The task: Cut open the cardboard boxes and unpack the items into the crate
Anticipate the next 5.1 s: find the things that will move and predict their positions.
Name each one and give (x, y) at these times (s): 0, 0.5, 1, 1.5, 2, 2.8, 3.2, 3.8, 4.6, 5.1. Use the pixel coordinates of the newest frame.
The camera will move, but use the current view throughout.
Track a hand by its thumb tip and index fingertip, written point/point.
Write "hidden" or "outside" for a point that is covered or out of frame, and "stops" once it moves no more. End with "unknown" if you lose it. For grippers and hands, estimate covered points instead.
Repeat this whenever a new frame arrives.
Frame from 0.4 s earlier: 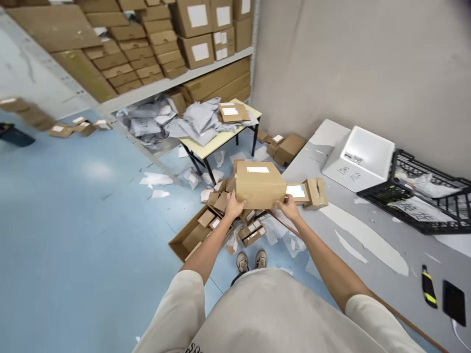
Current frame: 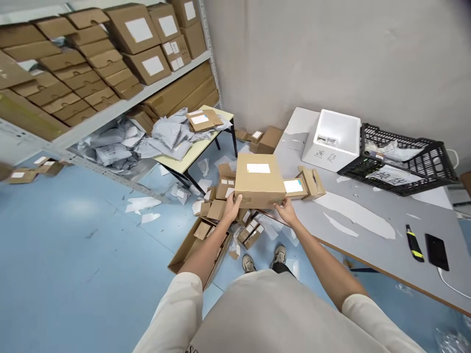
large cardboard box with white label: (259, 179) (286, 178) (285, 175) (282, 172) stops
small squarish labeled cardboard box: (294, 186) (294, 186) (315, 194) (312, 191) (314, 189) (313, 186) (309, 187) stops
small oblong taped cardboard box: (313, 182) (313, 182) (313, 182) (313, 182) (313, 182) (347, 191) (330, 193) (331, 195) (401, 230) (397, 231)
left hand: (240, 196)/(237, 191) (275, 189)/(270, 184) (316, 200)/(305, 184) (304, 197)/(298, 180) (303, 197)/(300, 182) (337, 204)/(338, 194) (343, 208)/(337, 198) (343, 208)/(337, 196) (419, 235)/(414, 219) (414, 231)/(408, 216)
right hand: (275, 205)/(281, 199) (313, 211)/(310, 203) (330, 200)/(325, 189) (319, 195)/(325, 190) (314, 184)/(326, 189) (348, 195)/(359, 193) (347, 203)/(348, 199) (349, 190)/(348, 183) (434, 239)/(434, 242) (436, 240)/(433, 244)

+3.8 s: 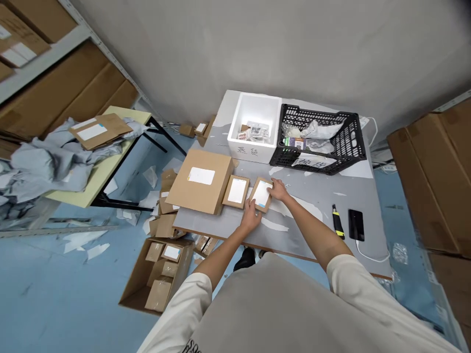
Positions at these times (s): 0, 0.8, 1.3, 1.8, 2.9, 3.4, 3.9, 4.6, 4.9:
small oblong taped cardboard box: (261, 194) (337, 218) (336, 219) (335, 217) (333, 216) (326, 219) (325, 218) (331, 212) (329, 212)
left hand: (260, 215)/(256, 201) (331, 226)/(328, 208) (329, 221)/(325, 206) unknown
right hand: (269, 190)/(272, 181) (348, 223)/(349, 225) (350, 224)/(350, 225) (353, 219)/(348, 214) (350, 221)/(349, 213) (344, 220)/(343, 219) (343, 221)/(344, 219) (350, 216)/(347, 215) (348, 217)/(346, 218)

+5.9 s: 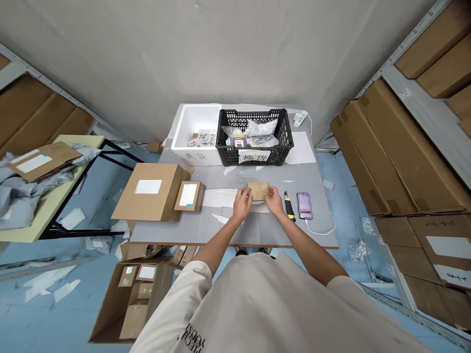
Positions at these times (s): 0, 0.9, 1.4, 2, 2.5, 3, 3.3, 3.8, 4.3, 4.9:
small oblong taped cardboard box: (258, 191) (259, 194) (247, 194) (262, 199) (264, 199) (263, 199) (262, 199) (256, 199) (255, 199) (261, 199)
black and yellow utility knife: (288, 206) (288, 206) (288, 206) (288, 206) (289, 202) (291, 201) (277, 189) (258, 198) (258, 198) (277, 199)
left hand: (252, 196)/(253, 190) (251, 200)/(256, 194) (235, 198)/(234, 196) (248, 203)/(248, 198) (253, 214)/(259, 203) (252, 214)/(259, 202) (250, 215)/(257, 202) (248, 216)/(255, 204) (248, 216)/(254, 204) (252, 216)/(257, 203)
right hand: (265, 193)/(268, 188) (274, 196)/(272, 198) (260, 203)/(262, 199) (279, 206)/(278, 205) (287, 211)/(288, 206) (290, 202)/(292, 199) (280, 193)/(278, 190) (261, 201)/(258, 197) (261, 200)/(260, 198) (279, 201)/(278, 200)

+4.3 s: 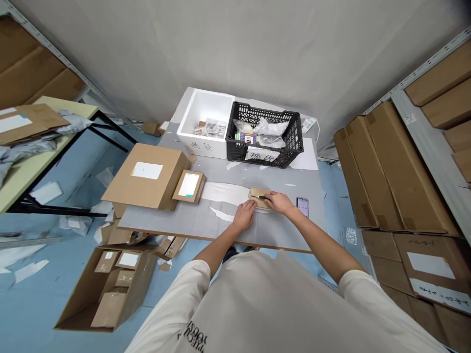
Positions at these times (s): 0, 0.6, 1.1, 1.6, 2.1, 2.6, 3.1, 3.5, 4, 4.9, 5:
black and yellow utility knife: (263, 198) (282, 202) (302, 207) (299, 212) (298, 206) (293, 205) (298, 207) (294, 209) (291, 207) (298, 202) (291, 198)
left hand: (251, 215)/(258, 204) (254, 215)/(261, 203) (258, 213)/(263, 203) (272, 208)/(274, 201) (271, 209)/(273, 202) (270, 209)/(273, 203) (273, 204)/(276, 197) (269, 199)/(274, 194) (270, 200)/(274, 192) (272, 203)/(274, 194) (272, 205)/(273, 196)
right hand: (267, 200)/(265, 198) (284, 204)/(282, 202) (303, 210)/(300, 210) (300, 216)/(297, 215) (300, 209)/(296, 208) (297, 208)/(293, 210) (300, 212)/(296, 213) (296, 214)/(292, 207) (292, 212)/(289, 205) (298, 206)/(297, 200) (292, 203)/(291, 197)

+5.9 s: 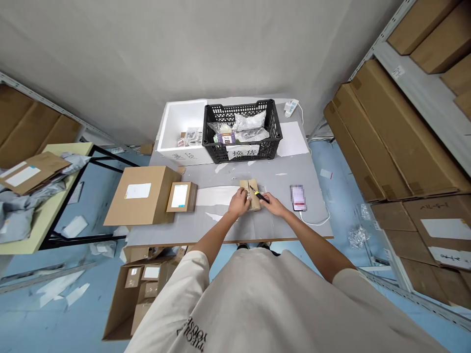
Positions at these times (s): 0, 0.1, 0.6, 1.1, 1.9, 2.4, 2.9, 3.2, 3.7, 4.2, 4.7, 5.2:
black and yellow utility knife: (260, 195) (261, 193) (268, 189) (270, 198) (269, 196) (271, 198) (271, 203) (274, 205) (274, 198) stops
left hand: (250, 199)/(249, 193) (252, 198)/(249, 192) (251, 210)/(257, 192) (250, 206)/(259, 196) (247, 208)/(256, 201) (248, 206)/(257, 200) (248, 207)/(257, 200) (248, 207)/(257, 200) (250, 200)/(255, 191) stops
right hand: (262, 200)/(262, 197) (263, 199)/(263, 196) (267, 194)/(269, 192) (267, 196)/(267, 197) (274, 197)/(273, 198) (276, 201)/(274, 203) (274, 206)/(275, 209) (274, 208)/(276, 211) (277, 199)/(275, 200) (274, 209)/(271, 201) stops

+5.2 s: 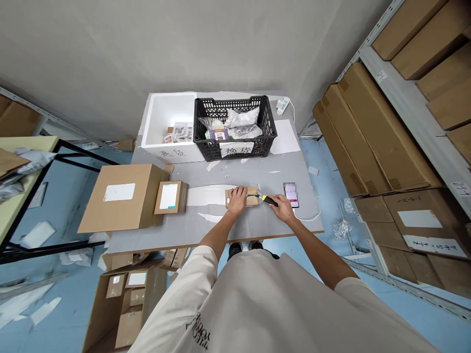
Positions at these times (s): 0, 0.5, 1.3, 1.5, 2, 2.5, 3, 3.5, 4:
black and yellow utility knife: (268, 199) (276, 193) (263, 189) (265, 191) (263, 192) (265, 190) (256, 192) (249, 200) (245, 198)
left hand: (246, 198)/(249, 188) (247, 198)/(248, 188) (236, 201)/(231, 191) (236, 199)/(228, 189) (235, 202)/(227, 191) (235, 201)/(232, 194) (240, 208)/(242, 204) (234, 213)/(242, 205) (233, 213)/(241, 206)
right hand: (271, 204)/(268, 197) (277, 199)/(278, 191) (261, 196)/(262, 191) (264, 197)/(265, 192) (262, 197)/(263, 193) (264, 194)/(265, 190) (259, 196)/(256, 192) (251, 202)/(250, 200) (246, 200)/(245, 199)

